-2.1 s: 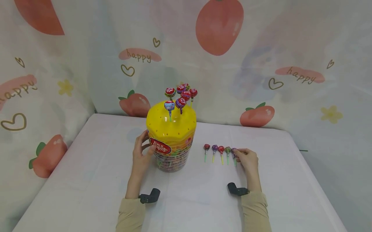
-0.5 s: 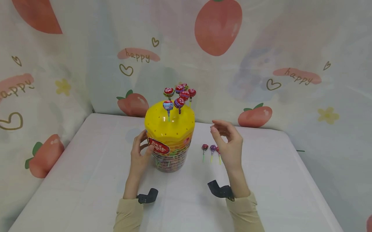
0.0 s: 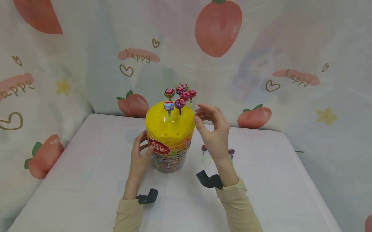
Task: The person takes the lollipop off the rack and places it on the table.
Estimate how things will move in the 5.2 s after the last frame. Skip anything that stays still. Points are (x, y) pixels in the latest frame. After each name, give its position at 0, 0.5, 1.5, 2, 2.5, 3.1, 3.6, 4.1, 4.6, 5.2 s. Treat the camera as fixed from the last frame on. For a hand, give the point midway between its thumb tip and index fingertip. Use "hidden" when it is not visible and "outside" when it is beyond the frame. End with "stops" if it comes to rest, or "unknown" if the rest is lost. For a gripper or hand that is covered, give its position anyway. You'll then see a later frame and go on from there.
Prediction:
purple lollipop with yellow stick: (180, 104) (180, 104) (185, 101) (200, 115) (222, 131) (236, 138) (242, 143) (241, 151) (240, 153) (239, 154)
right hand: (203, 112) (189, 105) (193, 102) (209, 114) (230, 130) (245, 136) (250, 140) (248, 147) (247, 149) (246, 150)

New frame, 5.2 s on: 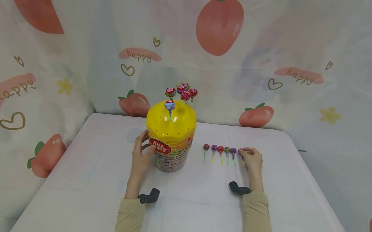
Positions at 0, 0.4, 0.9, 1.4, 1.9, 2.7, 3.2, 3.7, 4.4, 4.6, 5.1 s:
blue lollipop with green stick: (170, 108) (170, 108) (170, 108) (170, 108) (170, 108) (170, 108) (170, 106) (170, 102) (186, 122) (192, 131) (199, 145)
right hand: (247, 149) (249, 149) (256, 142) (248, 132) (217, 123) (182, 112) (178, 106) (178, 103) (195, 121) (199, 129) (206, 145)

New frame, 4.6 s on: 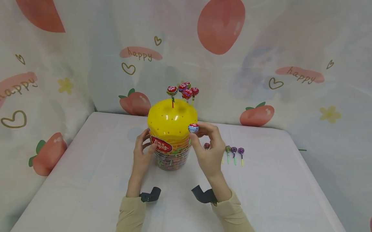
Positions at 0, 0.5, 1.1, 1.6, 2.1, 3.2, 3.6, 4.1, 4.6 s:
blue lollipop with green stick: (194, 130) (200, 144) (204, 147) (204, 155) (206, 164) (207, 168) stops
right hand: (201, 128) (207, 144) (211, 146) (210, 153) (214, 161) (217, 157) (219, 144) (215, 124) (208, 109)

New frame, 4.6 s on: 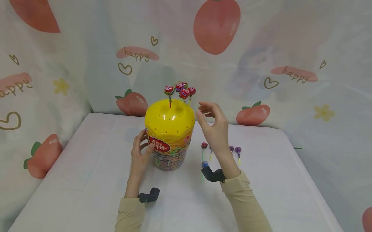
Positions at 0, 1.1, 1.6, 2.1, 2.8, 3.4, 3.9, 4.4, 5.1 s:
pink-red lollipop with yellow stick: (184, 95) (184, 94) (185, 92) (192, 91) (211, 115) (221, 135) (224, 141) (223, 150) (214, 164)
right hand: (205, 108) (192, 94) (192, 92) (199, 91) (218, 115) (226, 134) (230, 140) (228, 149) (220, 161)

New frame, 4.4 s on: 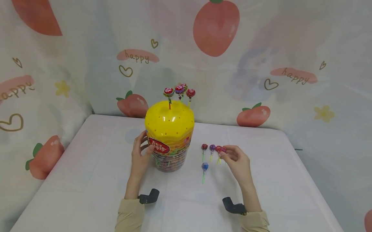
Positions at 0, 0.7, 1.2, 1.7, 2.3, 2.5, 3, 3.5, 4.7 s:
pink-red lollipop with yellow stick: (223, 151) (214, 166) (212, 167) (209, 167) stops
right hand: (228, 150) (220, 162) (220, 165) (220, 166) (224, 153) (222, 147) (218, 128) (209, 106) (197, 92)

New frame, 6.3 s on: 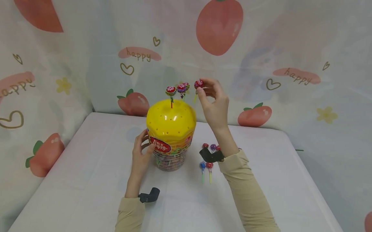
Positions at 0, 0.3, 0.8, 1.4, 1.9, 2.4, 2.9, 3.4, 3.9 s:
dark red lollipop with yellow stick: (198, 86) (204, 92) (213, 116) (222, 137) (226, 144) (225, 151) (220, 165) (218, 167) (217, 167)
right hand: (206, 84) (211, 91) (221, 115) (229, 136) (233, 144) (230, 151) (227, 162) stops

